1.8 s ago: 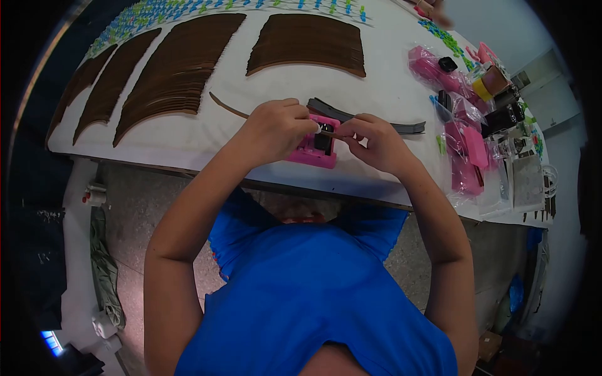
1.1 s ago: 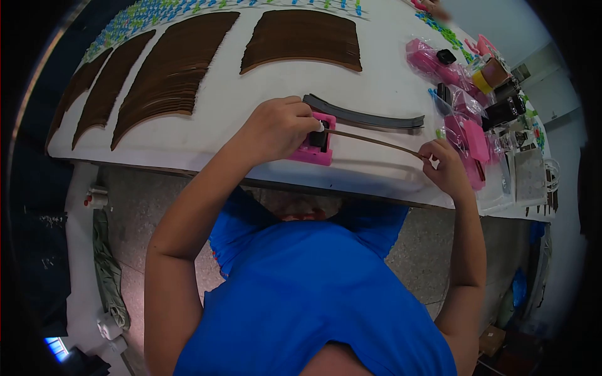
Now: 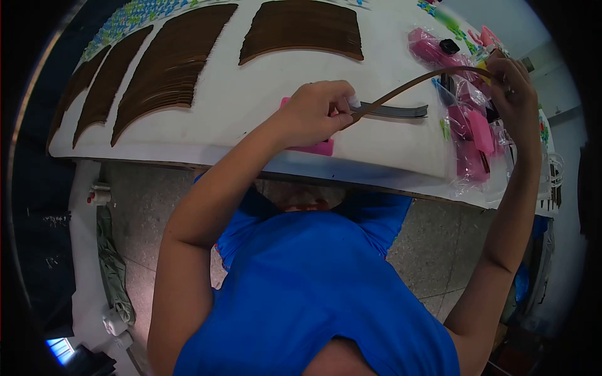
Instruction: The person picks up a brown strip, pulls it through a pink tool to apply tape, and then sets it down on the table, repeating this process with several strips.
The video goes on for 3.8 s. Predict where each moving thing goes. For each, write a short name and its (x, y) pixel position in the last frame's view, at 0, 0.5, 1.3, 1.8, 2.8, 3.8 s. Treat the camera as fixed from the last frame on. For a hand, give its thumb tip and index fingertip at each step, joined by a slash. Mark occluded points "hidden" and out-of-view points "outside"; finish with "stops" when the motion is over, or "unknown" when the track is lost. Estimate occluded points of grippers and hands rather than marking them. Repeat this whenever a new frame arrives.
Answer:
brown strip: (428, 76) (364, 93) (333, 53) (306, 56) (302, 61) (303, 52)
left hand: (343, 118)/(349, 107) (279, 93)/(286, 83) (233, 83)/(237, 78) (255, 75)/(259, 68) (290, 78)/(288, 75) (294, 71)/(290, 62)
right hand: (496, 81)/(496, 71) (454, 118)/(449, 115) (412, 91)/(413, 80) (377, 70)/(378, 65) (354, 94)/(357, 79) (347, 84)/(352, 65)

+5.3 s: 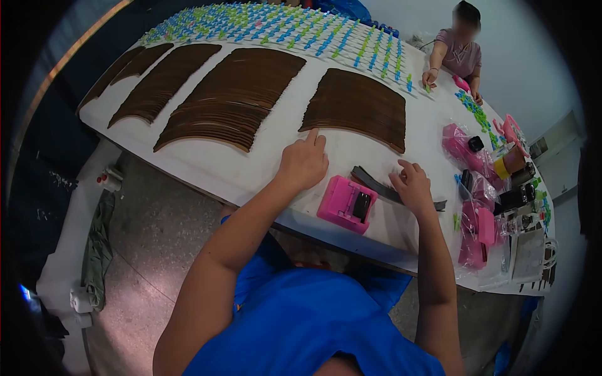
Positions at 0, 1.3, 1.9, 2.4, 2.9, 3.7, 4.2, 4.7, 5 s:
brown strip: hidden (356, 170) (338, 147) (347, 129) (326, 169) (326, 189) (327, 189) (344, 196) (383, 210)
left hand: (323, 157)/(318, 143) (379, 190)/(378, 186) (359, 182)/(362, 181) (359, 184)/(362, 185) (339, 185)/(346, 186) (343, 198)/(352, 196) (343, 197)/(353, 195) (348, 199)/(357, 199) (351, 199)/(359, 199)
right hand: (391, 178)/(399, 165) (407, 195)/(411, 193) (376, 201)/(377, 196) (365, 200)/(365, 193) (371, 202)/(368, 195) (384, 211)/(375, 205) (384, 211)/(375, 205) (401, 219)/(395, 214) (433, 235)/(428, 229)

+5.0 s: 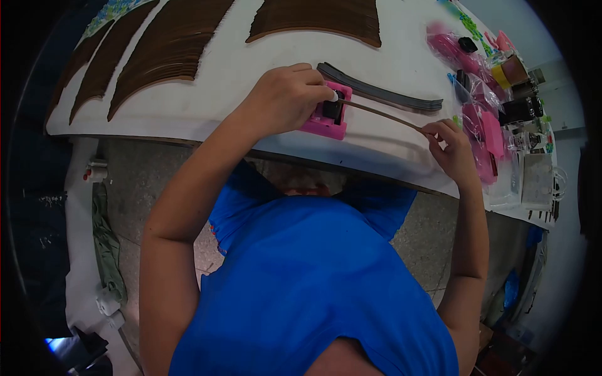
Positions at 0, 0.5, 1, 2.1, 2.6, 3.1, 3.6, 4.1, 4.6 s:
brown strip: (362, 108) (388, 116) (389, 116) (394, 86) (366, 27) (369, 18) (360, 30) (316, 37) (311, 42)
left hand: (317, 99)/(327, 97) (319, 97)/(329, 97) (316, 96)/(329, 95) (312, 77)/(320, 64) (274, 66)/(280, 56) (252, 78)/(257, 69) (235, 68)/(242, 60) (262, 56)/(265, 49) (287, 66)/(292, 65)
right hand: (432, 139)/(425, 130) (446, 147)/(441, 138) (447, 145)/(442, 136) (480, 120)/(478, 113) (445, 121)/(443, 118) (453, 104)/(442, 89) (434, 87)/(440, 74) (398, 62)/(397, 54) (373, 59)/(374, 53)

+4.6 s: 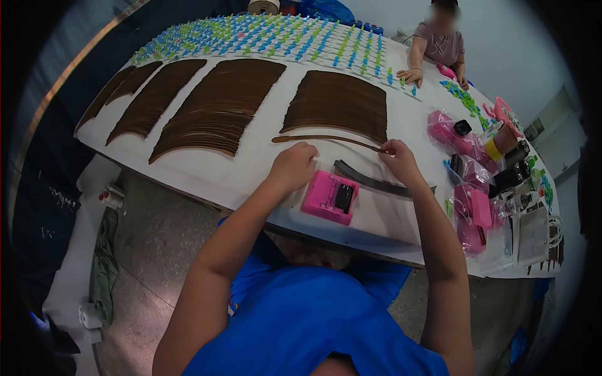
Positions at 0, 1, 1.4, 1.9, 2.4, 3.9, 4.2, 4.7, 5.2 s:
left hand: (311, 160)/(314, 159) (322, 151)/(323, 142) (324, 149)/(325, 141) (326, 149)/(325, 140) (323, 149)/(322, 141) (300, 156)/(297, 153) (302, 163)/(300, 159) (306, 172)/(303, 169) (305, 172)/(302, 170)
right hand: (380, 154)/(381, 149) (373, 166)/(376, 150) (369, 163)/(375, 148) (364, 160)/(370, 143) (363, 160)/(374, 145) (395, 199)/(398, 195) stops

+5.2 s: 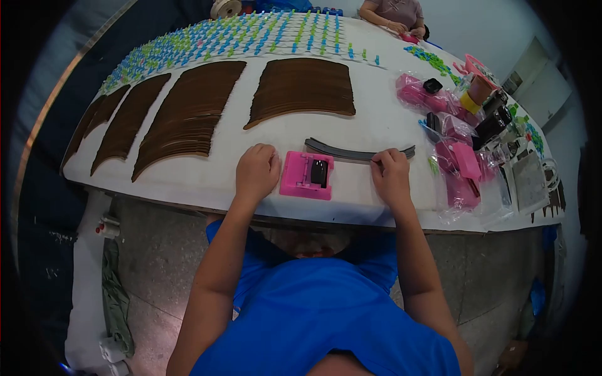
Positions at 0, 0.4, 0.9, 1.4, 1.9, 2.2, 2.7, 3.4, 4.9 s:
brown strip: hidden hidden hidden hidden hidden hidden (334, 148) (259, 130) (267, 149)
left hand: (277, 156)/(274, 155) (277, 157)/(275, 156) (276, 155)/(273, 155) (274, 156)/(272, 156) (274, 155)/(271, 155) (274, 155)/(272, 152) (323, 148)/(323, 143) (299, 147)/(299, 145) (287, 159)/(295, 159)
right hand: (375, 164)/(377, 160) (376, 164)/(378, 161) (376, 165)/(378, 161) (374, 164)/(377, 161) (374, 163)/(375, 161) (374, 165)/(375, 161) (354, 150)/(354, 147) (332, 158)/(335, 154) (335, 170)/(326, 162)

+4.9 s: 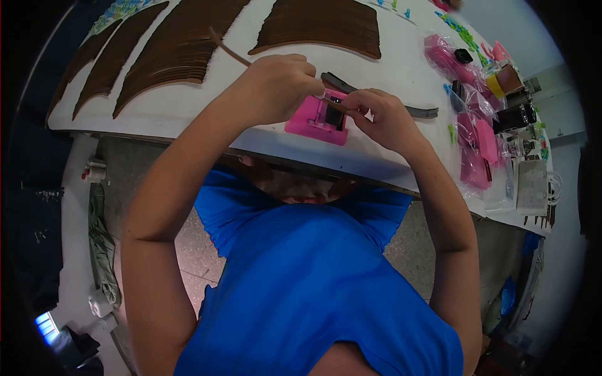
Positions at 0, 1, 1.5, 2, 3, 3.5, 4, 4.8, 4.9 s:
brown strip: (277, 77) (304, 101) (380, 121) (396, 124) (394, 99) (370, 73) (347, 52) (319, 53) (319, 53)
left hand: (300, 92)/(311, 92) (316, 105)/(326, 105) (319, 106)/(330, 105) (325, 107)/(335, 107) (313, 85)/(320, 75) (275, 82)/(282, 72) (248, 71)/(254, 65) (289, 70)/(295, 68) (288, 73)/(294, 72)
right hand: (355, 113)/(347, 102) (386, 128)/(377, 122) (442, 154)/(440, 146) (451, 153)/(450, 144) (477, 130)/(477, 123) (466, 134)/(455, 120) (422, 96)/(425, 86) (379, 70)/(381, 68) (376, 72)/(379, 69)

